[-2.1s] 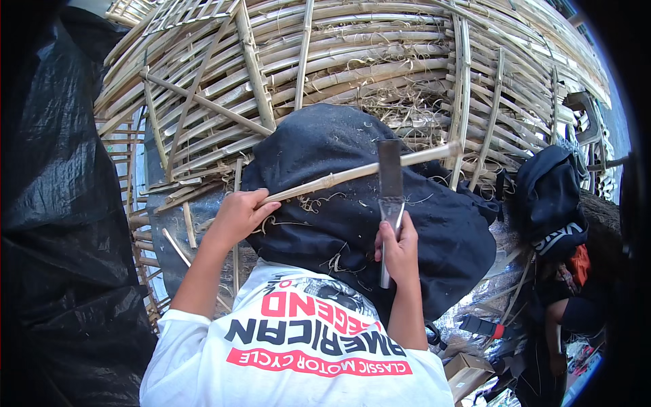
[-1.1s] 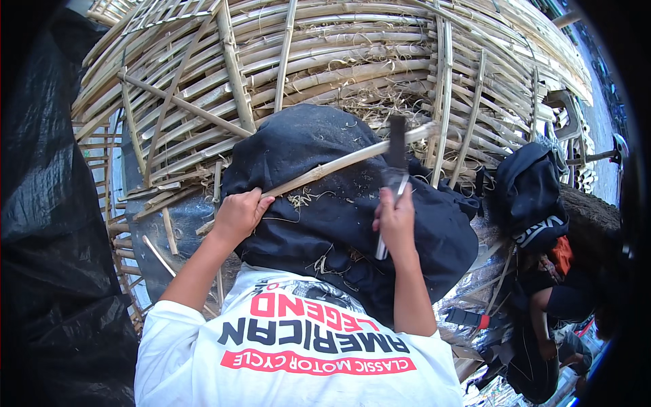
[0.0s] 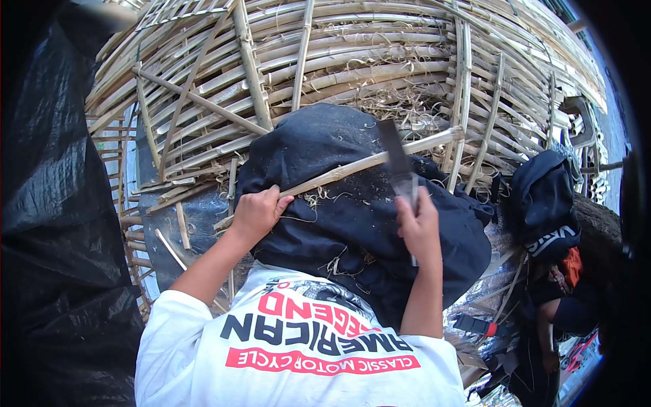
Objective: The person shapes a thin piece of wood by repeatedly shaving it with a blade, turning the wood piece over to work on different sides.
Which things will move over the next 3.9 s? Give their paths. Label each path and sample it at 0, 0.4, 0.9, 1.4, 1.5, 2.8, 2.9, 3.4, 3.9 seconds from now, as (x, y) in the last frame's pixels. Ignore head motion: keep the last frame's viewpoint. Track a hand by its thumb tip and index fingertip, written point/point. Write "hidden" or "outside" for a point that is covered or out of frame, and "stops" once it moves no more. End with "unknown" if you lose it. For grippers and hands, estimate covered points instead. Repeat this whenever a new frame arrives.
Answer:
broad knife with metal handle: (403, 181) (409, 178) (386, 187) (370, 197) (398, 182) (358, 198) (358, 200) (333, 212) (390, 201)
left hand: (290, 197)/(272, 201) (292, 197)/(275, 200) (292, 200)/(275, 200) (293, 204)/(274, 193) (295, 205)/(275, 192) (299, 211)/(277, 191) (298, 212)/(276, 193) (297, 208)/(274, 198) (291, 202)/(276, 199)
right hand: (397, 199)/(405, 196) (392, 193)/(397, 192) (380, 205)/(386, 204) (368, 217)/(378, 208) (377, 205)/(388, 201) (350, 219)/(359, 214) (350, 220)/(352, 216) (337, 234)/(349, 223) (376, 220)/(382, 218)

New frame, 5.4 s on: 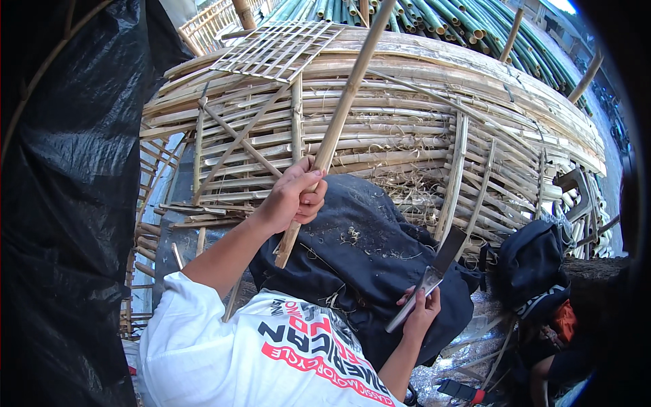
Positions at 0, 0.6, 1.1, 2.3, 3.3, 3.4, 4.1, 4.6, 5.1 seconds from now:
thin bamboo strip: (341, 114) (351, 118) (348, 133) (391, 198) (334, 221) stops
broad knife with metal handle: (431, 278) (433, 288) (431, 288) (455, 226) (403, 205) (413, 198) (391, 225) (392, 217) (373, 221)
left hand: (318, 168)/(322, 174) (354, 163)/(365, 166) (373, 188)/(372, 183) (316, 237)/(314, 241) (284, 254)/(275, 258) (284, 253)/(275, 257) (285, 253)/(276, 252) stops
right hand: (420, 288)/(421, 282) (417, 294)/(424, 286) (414, 292)/(424, 284) (443, 236)/(465, 226) (403, 205)/(424, 209) (410, 200)/(431, 206) (382, 231)/(402, 235) (385, 221)/(408, 228) (361, 230)/(386, 234)

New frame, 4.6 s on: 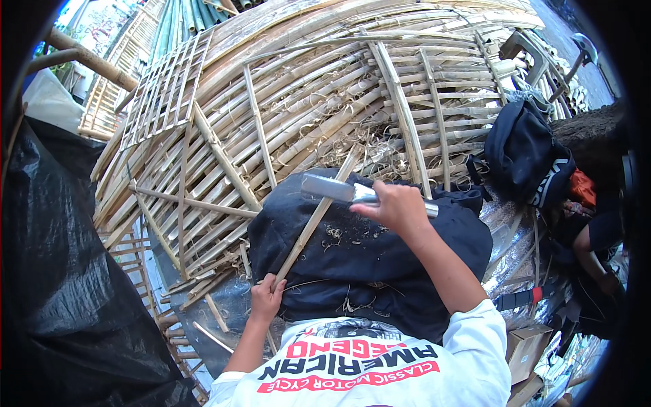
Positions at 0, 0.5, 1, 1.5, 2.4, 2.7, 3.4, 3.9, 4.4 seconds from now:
thin bamboo strip: (313, 222) (314, 221) (316, 219) (314, 221) (324, 206) (325, 206) (334, 206) (335, 209) (328, 209)
broad knife with metal handle: (361, 194) (346, 208) (347, 203) (338, 215) (378, 173) (400, 152) (382, 172) (342, 224) (377, 175)
left hand: (284, 280)/(276, 284) (285, 277)/(277, 281) (286, 275)/(278, 279) (286, 273)/(278, 278) (289, 265)/(281, 271) stops
right hand: (357, 203)/(385, 195) (338, 225)/(366, 213) (344, 213)/(372, 195) (334, 226)/(361, 213) (368, 187)/(395, 180) (384, 172)/(410, 168) (385, 178)/(407, 176) (339, 234)/(364, 224) (365, 191)/(390, 187)

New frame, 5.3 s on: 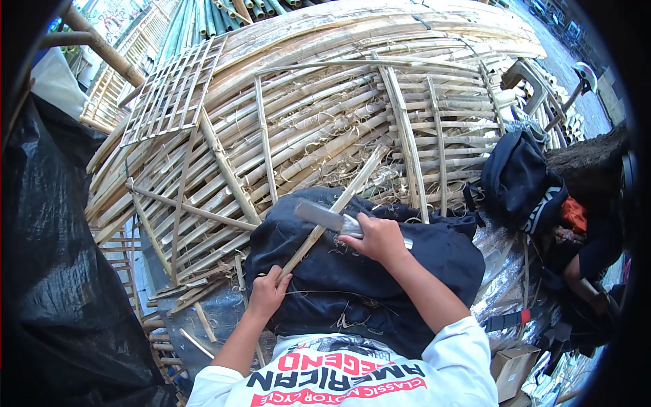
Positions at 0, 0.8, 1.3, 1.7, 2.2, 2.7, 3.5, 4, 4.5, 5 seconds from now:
thin bamboo strip: (322, 226) (327, 218) (326, 222) (333, 219) (330, 221) (330, 218) (329, 212) (327, 211) (329, 209) (321, 217)
broad knife with metal handle: (348, 226) (382, 189) (396, 167) (399, 199) (374, 204) (385, 183) (356, 214) (367, 201) (382, 183) (358, 208)
right hand: (343, 237)/(366, 225) (372, 205)/(393, 198) (386, 181)/(409, 181) (392, 201)/(403, 210) (368, 219)/(394, 211) (371, 199)/(395, 194) (354, 224)/(375, 211) (364, 207)/(385, 196) (370, 200)/(390, 191) (360, 215)/(379, 199)

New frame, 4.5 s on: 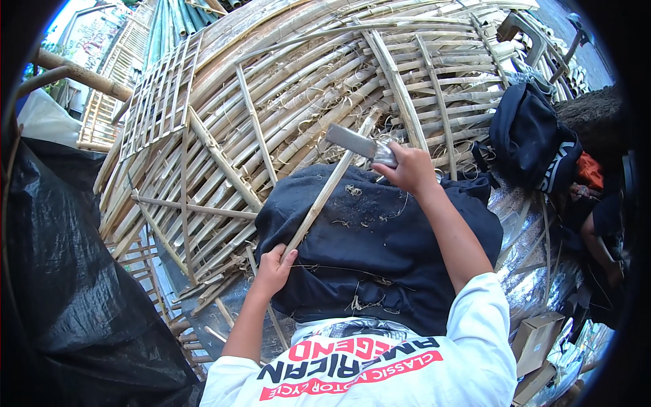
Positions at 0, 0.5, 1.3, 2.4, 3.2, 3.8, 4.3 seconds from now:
thin bamboo strip: (330, 187) (322, 197) (321, 188) (320, 186) (320, 185) (332, 182) (324, 216)
broad knife with metal handle: (380, 153) (359, 182) (356, 173) (355, 166) (356, 156) (425, 155) (360, 188)
left hand: (296, 250)/(285, 260) (293, 250)/(284, 259) (292, 250)/(284, 261) (293, 250)/(285, 260) (289, 248)/(284, 256) (292, 248)/(285, 258) (289, 273)/(279, 286)
right hand: (369, 172)/(391, 160) (361, 189)/(380, 170) (358, 177)/(380, 162) (355, 176)/(380, 164) (355, 165)/(383, 155) (411, 159)/(415, 167) (356, 198)/(386, 191)

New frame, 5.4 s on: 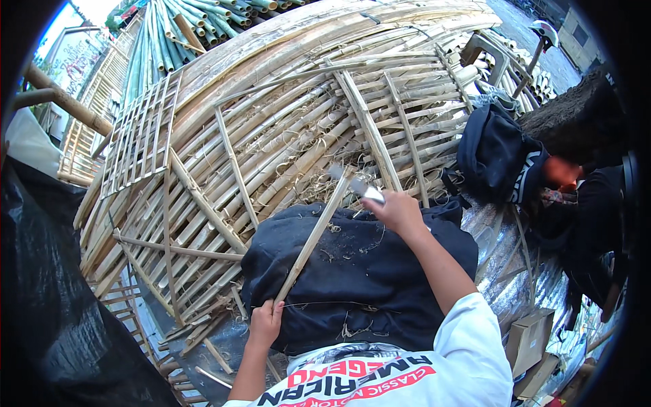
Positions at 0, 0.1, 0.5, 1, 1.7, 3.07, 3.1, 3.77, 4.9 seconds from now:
broad knife with metal handle: (369, 192) (365, 209) (388, 202) (398, 202) (393, 202) (355, 230) (356, 235) (351, 235) (372, 225)
right hand: (363, 201)/(383, 207) (363, 213)/(382, 216) (389, 202)/(381, 217) (410, 197)/(388, 207) (399, 198)/(378, 214) (356, 235)/(356, 246) (356, 237)/(355, 248) (352, 237)/(356, 249) (361, 234)/(362, 248)

